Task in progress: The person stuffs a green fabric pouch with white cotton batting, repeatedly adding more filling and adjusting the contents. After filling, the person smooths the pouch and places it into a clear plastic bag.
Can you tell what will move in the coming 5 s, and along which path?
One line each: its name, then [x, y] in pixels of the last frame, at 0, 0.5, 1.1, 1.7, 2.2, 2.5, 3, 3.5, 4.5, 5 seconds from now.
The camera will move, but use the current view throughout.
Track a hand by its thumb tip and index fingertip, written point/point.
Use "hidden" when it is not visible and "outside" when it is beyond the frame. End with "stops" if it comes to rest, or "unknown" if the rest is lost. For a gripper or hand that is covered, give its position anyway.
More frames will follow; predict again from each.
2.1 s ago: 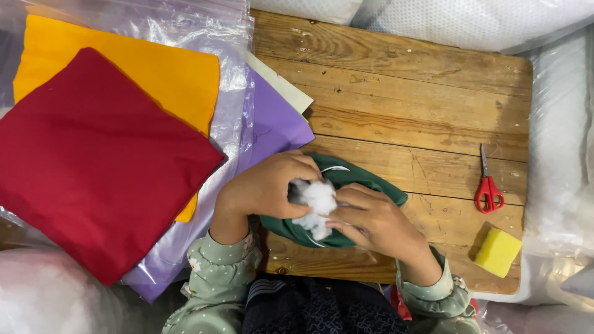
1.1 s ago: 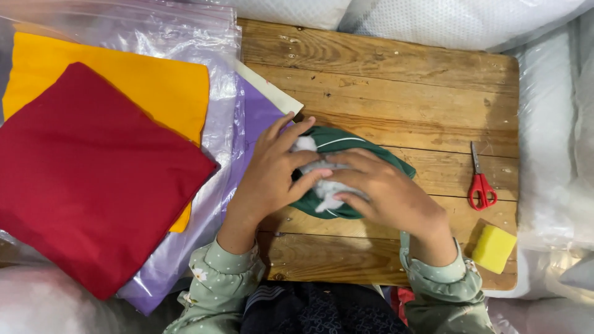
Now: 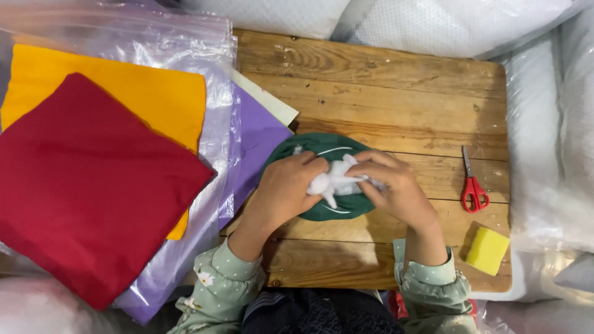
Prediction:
green fabric pouch: [325, 176] [334, 174] [327, 176] [330, 175] [334, 177] [329, 179] [339, 177] [337, 174] [331, 178] [330, 181]
white cotton batting wad: [336, 181] [337, 184] [330, 186] [326, 184] [324, 194] [321, 187] [320, 185] [331, 185] [327, 188] [369, 186]
left hand: [319, 192]/[324, 175] [334, 203]/[339, 165] [325, 232]/[333, 163] [319, 193]/[320, 178] [323, 194]/[325, 185] [304, 188]/[300, 182] [299, 185]/[323, 159] [316, 178]/[322, 178] [291, 174]/[292, 172] [296, 188]/[295, 179]
right hand: [358, 179]/[346, 175] [338, 200]/[340, 161] [350, 180]/[346, 169] [347, 184]/[341, 180] [328, 193]/[326, 172] [355, 178]/[351, 178] [338, 192]/[340, 183] [342, 201]/[333, 184] [336, 192]/[316, 192] [315, 214]/[314, 202]

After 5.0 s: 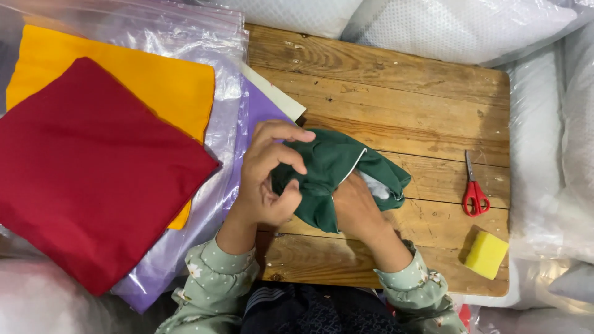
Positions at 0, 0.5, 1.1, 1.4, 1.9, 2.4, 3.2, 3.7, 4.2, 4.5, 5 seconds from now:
green fabric pouch: [336, 178] [334, 179] [331, 177] [329, 177] [332, 177] [333, 176] [342, 181] [343, 180] [340, 182] [351, 189] [337, 189]
white cotton batting wad: [373, 186] [353, 183] [345, 185] [355, 178] [353, 184] [331, 181] [344, 181] [343, 180] [331, 182] [335, 186] [341, 189]
left hand: [304, 181]/[304, 172] [328, 189]/[317, 187] [330, 185]/[351, 159] [354, 208]/[350, 158] [342, 186]/[354, 177] [331, 195]/[337, 171] [319, 189]/[334, 180] [319, 205]/[335, 178] [324, 182]/[327, 173] [325, 171]/[310, 181] [332, 196]/[332, 169]
right hand: [318, 212]/[317, 200] [370, 185]/[355, 165] [369, 195]/[358, 189] [410, 157]/[413, 152] [379, 185]/[383, 151] [337, 191]/[331, 186] [352, 192]/[351, 176] [357, 185]/[348, 170] [343, 200]/[345, 195] [353, 209]/[347, 193] [366, 198]/[359, 189]

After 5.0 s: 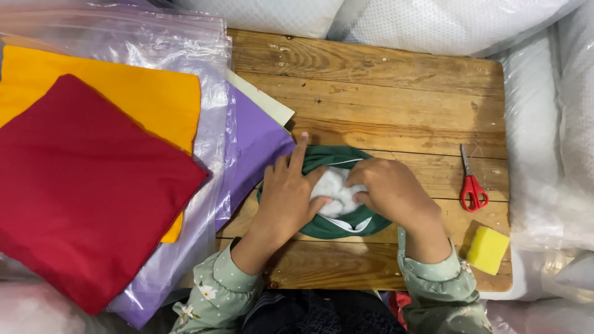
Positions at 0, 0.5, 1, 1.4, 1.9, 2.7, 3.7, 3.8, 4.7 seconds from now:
white cotton batting wad: [336, 190] [327, 185] [338, 183] [310, 185] [327, 194] stops
left hand: [325, 200]/[323, 172] [314, 190]/[303, 172] [322, 188]/[318, 166] [254, 263]/[256, 250] outside outside outside outside unknown
right hand: [359, 200]/[352, 191] [345, 187]/[338, 191] [350, 186]/[343, 180] [273, 265]/[272, 261] outside outside outside outside unknown

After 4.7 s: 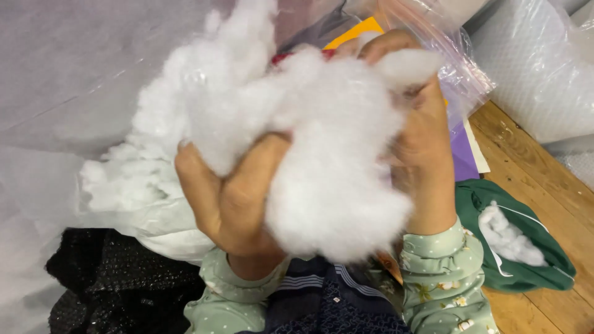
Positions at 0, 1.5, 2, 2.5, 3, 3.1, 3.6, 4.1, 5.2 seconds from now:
green fabric pouch: [509, 238] [492, 233] [505, 226] [502, 240] [504, 243] [510, 240] [505, 229] [491, 230] [524, 230]
large white cotton batting clump: [302, 139] [509, 223] [526, 214] [497, 216] [497, 221] [501, 228] [516, 235] [508, 247] [530, 234]
left hand: [302, 146]/[273, 137] [474, 240]/[480, 240] [487, 228]/[495, 228] [528, 231]/[535, 205] [526, 226]/[549, 191] [524, 226]/[558, 221] [489, 239]/[492, 233] [477, 232]/[534, 244] [518, 252]/[525, 246]
right hand: [388, 105]/[370, 66] [503, 245]/[496, 235] [514, 242]/[525, 217] [470, 254]/[469, 243] [468, 254]/[467, 235] [472, 254]/[474, 240] [517, 259]/[536, 232] [527, 264]/[529, 248] [528, 250]/[536, 232]

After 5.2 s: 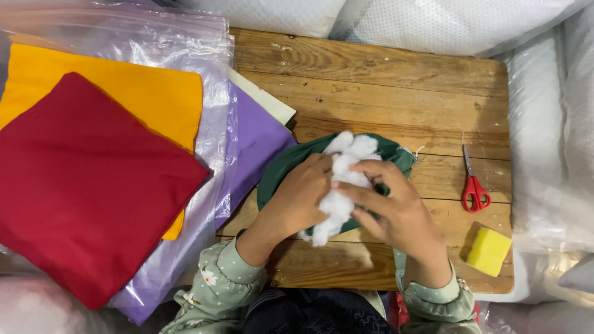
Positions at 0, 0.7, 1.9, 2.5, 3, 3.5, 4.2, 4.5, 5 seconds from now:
green fabric pouch: [334, 184] [324, 192] [303, 199] [312, 194] [331, 179] [335, 180] [331, 184] [336, 183] [353, 188]
large white cotton batting clump: [341, 184] [338, 192] [318, 207] [324, 191] [333, 176] [323, 180] [307, 183] [316, 188] [335, 204]
left hand: [352, 198]/[355, 186] [293, 195]/[281, 168] [282, 201]/[322, 171] [282, 175]/[300, 170] [295, 177]/[318, 151] [310, 225]/[315, 158] [298, 168]/[311, 151] [286, 186]/[317, 173] [303, 199]/[300, 174]
right hand: [347, 205]/[338, 186] [358, 179]/[360, 171] [332, 213]/[316, 186] [365, 188]/[366, 146] [370, 183]/[361, 163] [332, 175]/[323, 176] [319, 183]/[314, 175] [330, 197]/[334, 192] [350, 213]/[334, 208]

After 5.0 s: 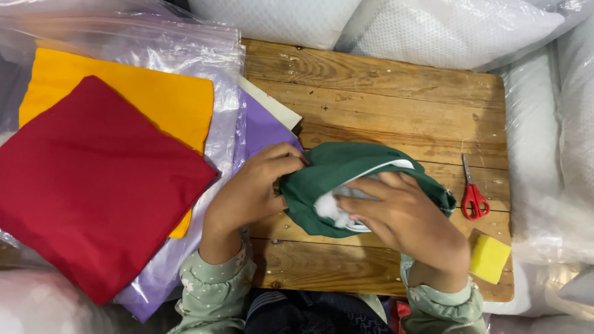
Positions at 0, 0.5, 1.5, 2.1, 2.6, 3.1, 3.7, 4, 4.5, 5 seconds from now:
green fabric pouch: [357, 188] [358, 185] [326, 182] [327, 189] [331, 198] [339, 214] [302, 217] [301, 203] [333, 199] [356, 198]
large white cotton batting clump: [340, 204] [347, 184] [327, 163] [331, 173] [320, 193] [324, 213] [343, 218] [333, 204] [348, 200] [355, 194]
left hand: [310, 199]/[308, 174] [313, 184]/[336, 165] [296, 168]/[305, 154] [294, 175]/[303, 165] [315, 194]/[329, 175] [294, 190]/[320, 187] [312, 219]/[330, 206] [319, 243]/[313, 202] [321, 225]/[317, 225] [305, 212]/[324, 194]
right hand: [355, 213]/[339, 207] [356, 200]/[349, 174] [368, 167]/[377, 144] [409, 186]/[399, 186] [324, 206]/[325, 200] [332, 240]/[343, 219] [355, 244]/[350, 234] [329, 264]/[330, 228] [345, 265]/[344, 240] [348, 251]/[336, 227]

